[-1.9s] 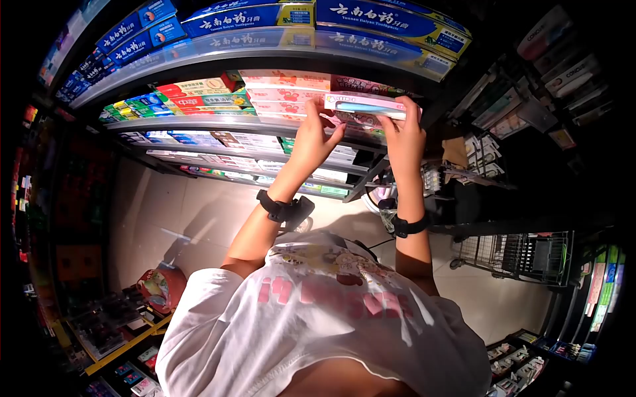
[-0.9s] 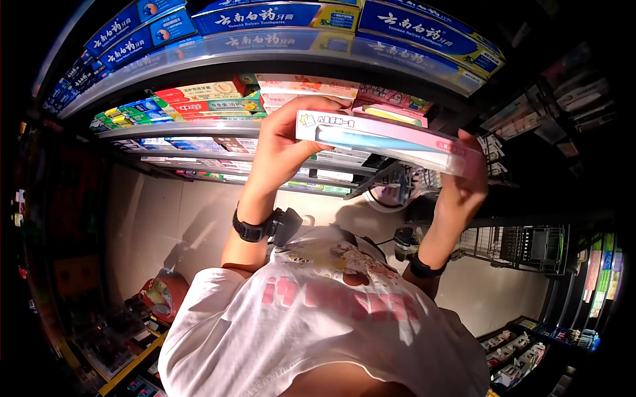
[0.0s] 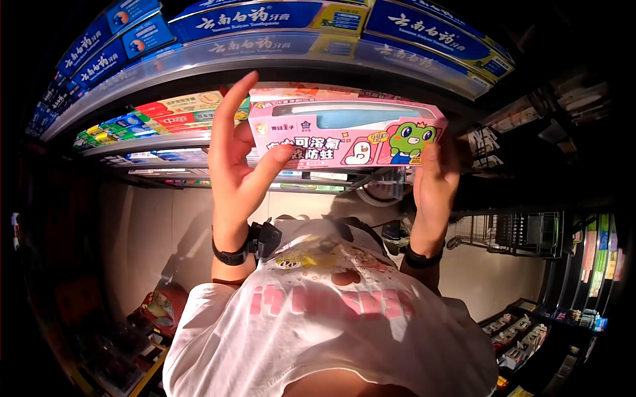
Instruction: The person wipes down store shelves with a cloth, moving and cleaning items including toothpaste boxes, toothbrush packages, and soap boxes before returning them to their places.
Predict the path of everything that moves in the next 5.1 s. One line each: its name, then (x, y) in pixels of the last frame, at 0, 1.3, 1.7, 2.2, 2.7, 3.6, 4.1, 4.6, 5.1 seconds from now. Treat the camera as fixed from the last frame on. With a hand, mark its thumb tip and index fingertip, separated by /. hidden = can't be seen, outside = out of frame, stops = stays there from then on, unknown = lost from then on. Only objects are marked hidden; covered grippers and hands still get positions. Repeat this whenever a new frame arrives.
pink children's toothpaste box with frog: (347, 134) (326, 148) (342, 157) (395, 147) (429, 155) (409, 166) (415, 213) (368, 250) (336, 254)
left hand: (293, 142)/(263, 83) (275, 134)/(253, 78) (292, 143)/(274, 85) (339, 133)/(353, 92) (393, 154)/(403, 122) (396, 195)/(366, 139) (390, 254)/(358, 207) (327, 293)/(296, 250) (247, 304)/(273, 199)
right hand: (419, 145)/(423, 115) (374, 181)/(417, 133) (394, 175)/(417, 138) (428, 165)/(439, 141) (454, 164)/(460, 140) (476, 173)/(442, 149) (485, 227)/(471, 183) (447, 271)/(428, 224) (372, 290)/(421, 241)

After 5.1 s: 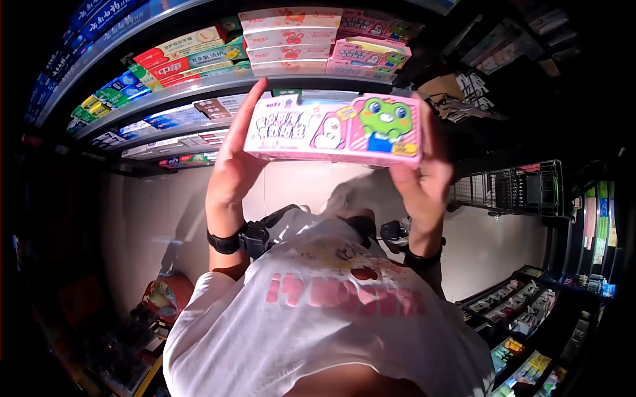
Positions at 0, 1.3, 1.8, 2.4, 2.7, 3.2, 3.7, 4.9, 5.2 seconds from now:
pink children's toothpaste box with frog: (334, 128) (381, 41) stops
tan cleaning cloth: (439, 91) (439, 91) (439, 91) (439, 91) (439, 91) (429, 90) (464, 77) (326, 122) (341, 91)
left hand: (232, 163)/(266, 84) (354, 36)/(348, 11) (356, 32)/(348, 15) (361, 43)/(353, 18) (361, 57)/(360, 21) (380, 100)/(381, 79) (389, 92)/(390, 72) (298, 99)/(305, 81) (305, 94)/(315, 80)
right hand: (380, 160)/(420, 93) (424, 59)/(428, 42) (418, 51)/(413, 32) (402, 57)/(410, 31) (425, 79)/(425, 61) (440, 90)/(442, 74) (485, 80)/(483, 78) (359, 101)/(340, 93) (321, 92)/(331, 93)

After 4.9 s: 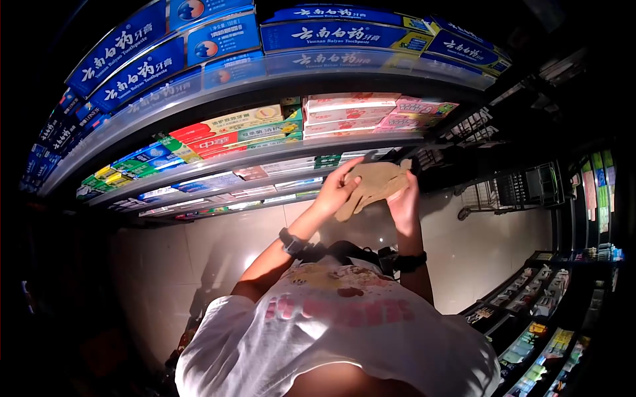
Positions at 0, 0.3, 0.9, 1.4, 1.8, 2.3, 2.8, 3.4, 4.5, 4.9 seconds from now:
tan cleaning cloth: (375, 184) (381, 147) (313, 151) (326, 152) (181, 181) (243, 167) (179, 184) (84, 212) (149, 189) (237, 167)
left hand: (361, 175)/(365, 156) (357, 161)/(364, 146) (299, 181)/(305, 162) (307, 175)/(312, 158) (178, 197)/(179, 185) (239, 181)/(238, 178) (177, 193)/(176, 181) (91, 219)/(90, 215) (153, 203)/(150, 194) (236, 182)/(233, 180)
right hand: (409, 169)/(390, 160) (370, 157)/(377, 156) (313, 167)/(314, 167) (326, 166)/(336, 166) (194, 190)/(195, 183) (245, 180)/(249, 169) (188, 189)/(194, 184) (93, 217)/(95, 214) (158, 202)/(159, 193) (243, 179)/(247, 180)

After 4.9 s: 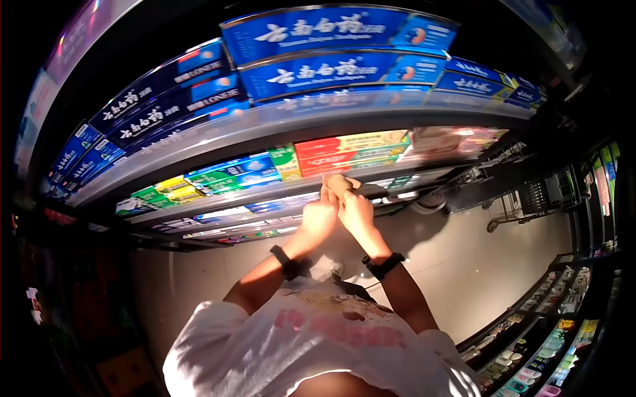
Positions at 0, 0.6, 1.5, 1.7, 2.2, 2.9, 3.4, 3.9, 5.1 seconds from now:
tan cleaning cloth: (339, 186) (434, 172) (544, 141) (530, 128) (527, 128) (400, 124) (483, 126) (273, 138) (124, 194)
left hand: (332, 201)/(329, 199) (424, 184)/(425, 179) (530, 145)/(542, 129) (520, 140)/(525, 127) (513, 139)/(520, 120) (375, 147)/(378, 109) (462, 143)/(473, 115) (260, 164)/(242, 139) (120, 210)/(104, 189)
right hand: (341, 198)/(344, 199) (432, 171)/(433, 170) (541, 146)/(541, 143) (523, 137)/(526, 140) (521, 135)/(520, 131) (388, 145)/(396, 147) (473, 137)/(474, 142) (270, 166)/(285, 170) (130, 210)/(139, 209)

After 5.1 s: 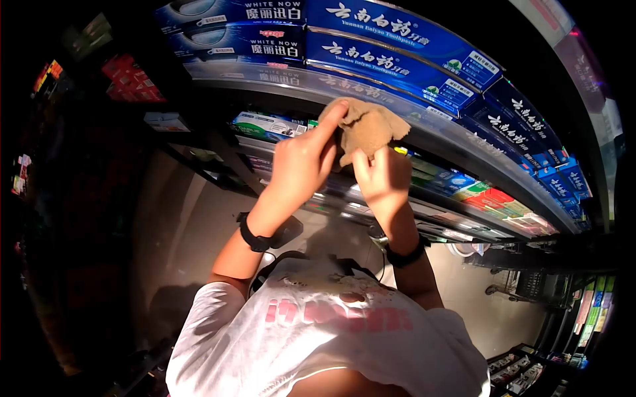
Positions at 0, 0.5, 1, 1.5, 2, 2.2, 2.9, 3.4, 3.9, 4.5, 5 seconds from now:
tan cleaning cloth: (366, 129) (424, 153) (211, 94) (253, 106) (392, 185) (449, 275) (481, 352) (512, 376) (503, 392) outside outside
left hand: (330, 139)/(343, 101) (379, 166)/(401, 127) (183, 119)/(186, 83) (223, 127)/(230, 99) (369, 188)/(391, 153) (453, 252)/(467, 242) (491, 342)/(499, 335) (512, 366)/(514, 367) (508, 388)/(506, 390) outside outside
right hand: (354, 151)/(362, 156) (415, 170)/(417, 173) (205, 111)/(213, 112) (240, 120)/(248, 119) (388, 199)/(391, 200) (470, 287)/(466, 281) (482, 361)/(482, 358) (512, 382)/(510, 381) (503, 394)/(499, 396) outside outside

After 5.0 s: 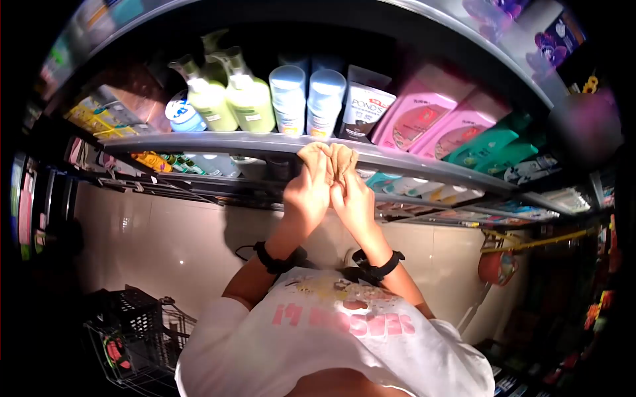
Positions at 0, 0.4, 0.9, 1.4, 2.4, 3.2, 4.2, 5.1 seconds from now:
tan cleaning cloth: (329, 161) (390, 172) (414, 181) (361, 167) (478, 194) (265, 160) (125, 154) (95, 149)
left hand: (324, 177)/(321, 151) (379, 192)/(383, 161) (402, 193)/(411, 167) (356, 182)/(353, 159) (467, 202)/(475, 186) (257, 174)/(250, 153) (126, 164)/(117, 152) (100, 158)/(92, 144)
right hand: (337, 179)/(341, 164) (395, 185)/(399, 180) (420, 192)/(422, 191) (378, 186)/(382, 169) (479, 202)/(479, 188) (275, 170)/(268, 149) (130, 166)/(130, 148) (98, 158)/(95, 149)

